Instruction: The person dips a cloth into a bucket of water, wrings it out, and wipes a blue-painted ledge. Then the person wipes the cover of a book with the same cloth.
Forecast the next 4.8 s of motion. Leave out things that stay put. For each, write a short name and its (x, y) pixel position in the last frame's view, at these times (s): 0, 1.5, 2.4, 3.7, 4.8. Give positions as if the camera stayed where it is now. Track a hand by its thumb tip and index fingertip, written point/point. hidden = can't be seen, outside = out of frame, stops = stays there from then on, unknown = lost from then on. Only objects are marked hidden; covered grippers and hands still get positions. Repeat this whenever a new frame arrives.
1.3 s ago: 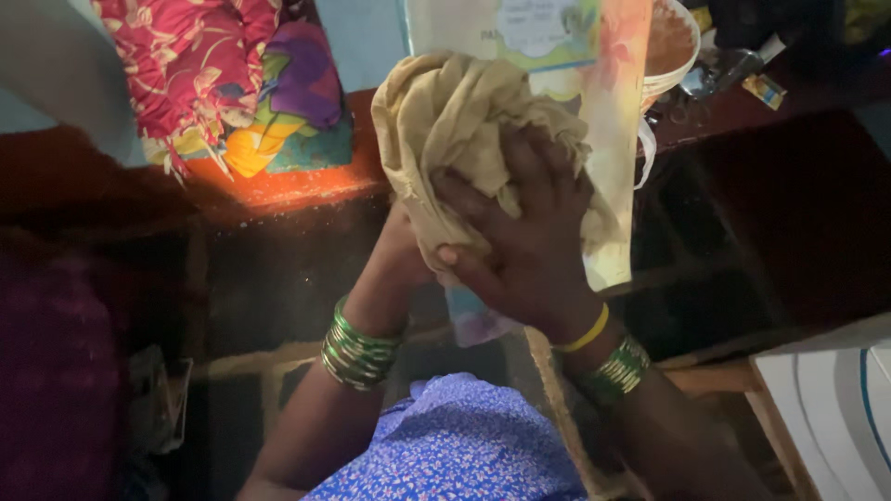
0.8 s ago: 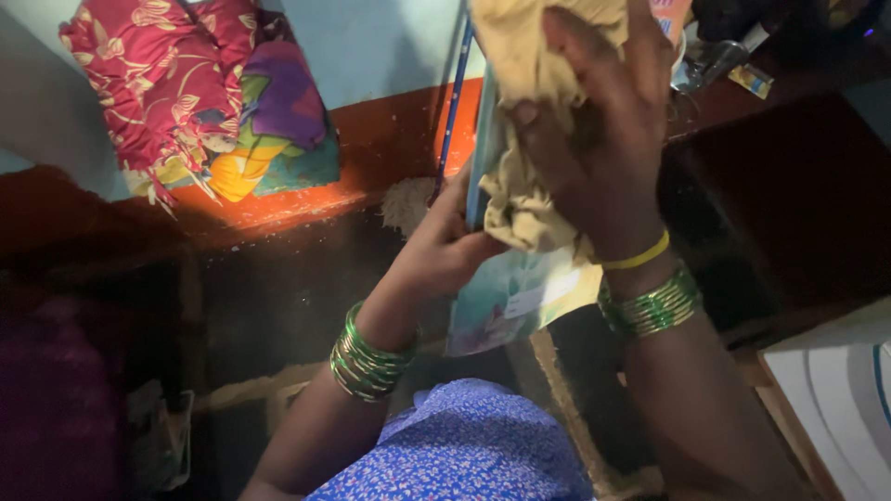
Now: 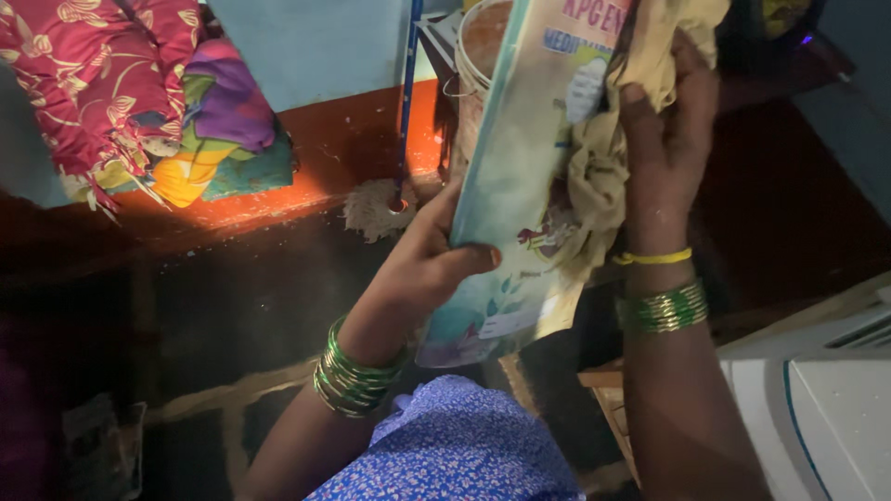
colourful school notebook: (536, 160) (464, 78) (444, 142) (571, 315) (635, 496)
beige wiping cloth: (629, 125) (496, 137) (560, 235) hidden outside
left hand: (494, 260)/(506, 171) (433, 151)/(419, 96) (404, 154)/(400, 121) (486, 335)/(512, 268) outside/(597, 418)
right hand: (626, 89)/(664, 44) (446, 255)/(483, 130) (538, 300)/(568, 236) (677, 459)/(632, 414) outside

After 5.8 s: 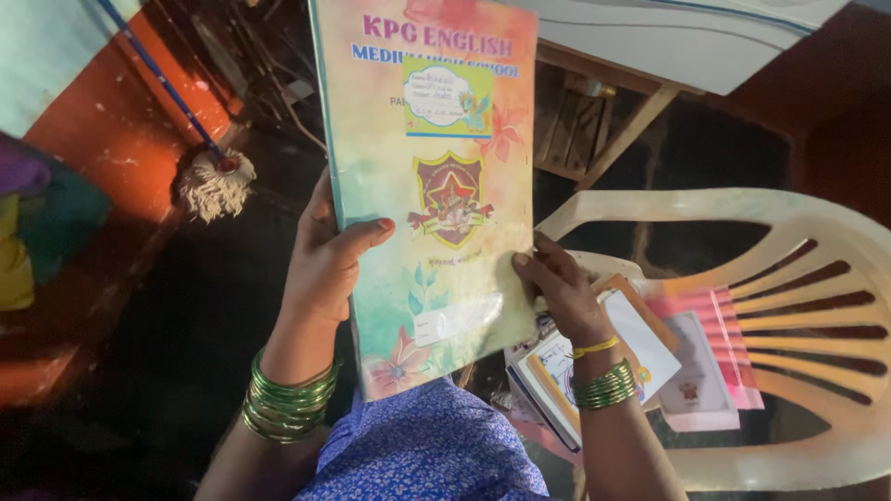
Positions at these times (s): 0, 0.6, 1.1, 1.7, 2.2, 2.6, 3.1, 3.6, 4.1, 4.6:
colourful school notebook: (434, 188) (292, 242) outside outside outside outside outside outside outside outside
left hand: (387, 231)/(371, 152) (242, 346)/(192, 265) outside outside outside outside outside outside outside outside
right hand: (524, 257)/(522, 239) (432, 260)/(418, 231) (180, 317)/(174, 293) outside outside outside outside outside outside outside

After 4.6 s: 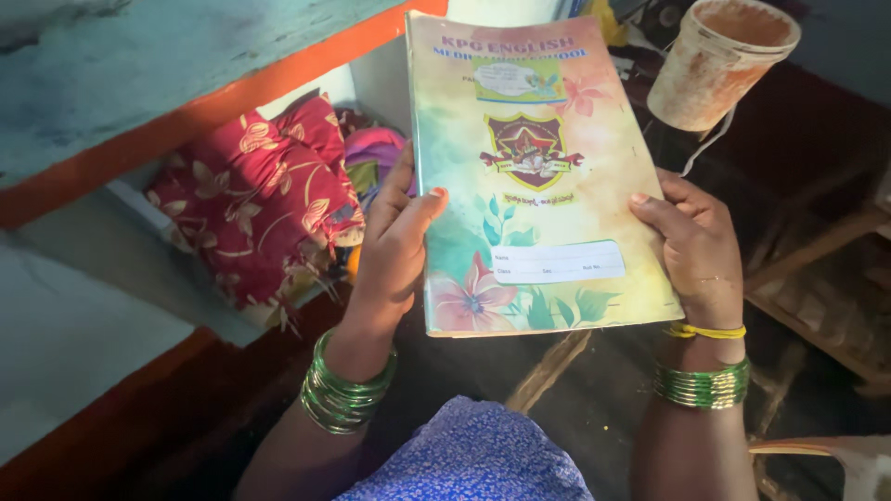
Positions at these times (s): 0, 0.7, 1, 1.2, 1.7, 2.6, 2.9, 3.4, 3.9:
colourful school notebook: (532, 167) (465, 94) (396, 74) (355, 58) (340, 36) (323, 1) outside outside outside
left hand: (439, 193)/(434, 133) (389, 121)/(394, 80) (331, 92)/(337, 62) (296, 77)/(298, 48) (284, 48)/(287, 29) (287, 55)/(271, 34) (318, 37)/(314, 23) (367, 32)/(346, 9) (394, 34)/(362, 10)
right hand: (638, 198)/(622, 172) (543, 116)/(537, 102) (462, 89)/(458, 81) (419, 70)/(420, 65) (398, 43)/(399, 39) (431, 24)/(403, 28) (408, 49)/(409, 53) (429, 29)/(451, 24) (437, 26)/(462, 19)

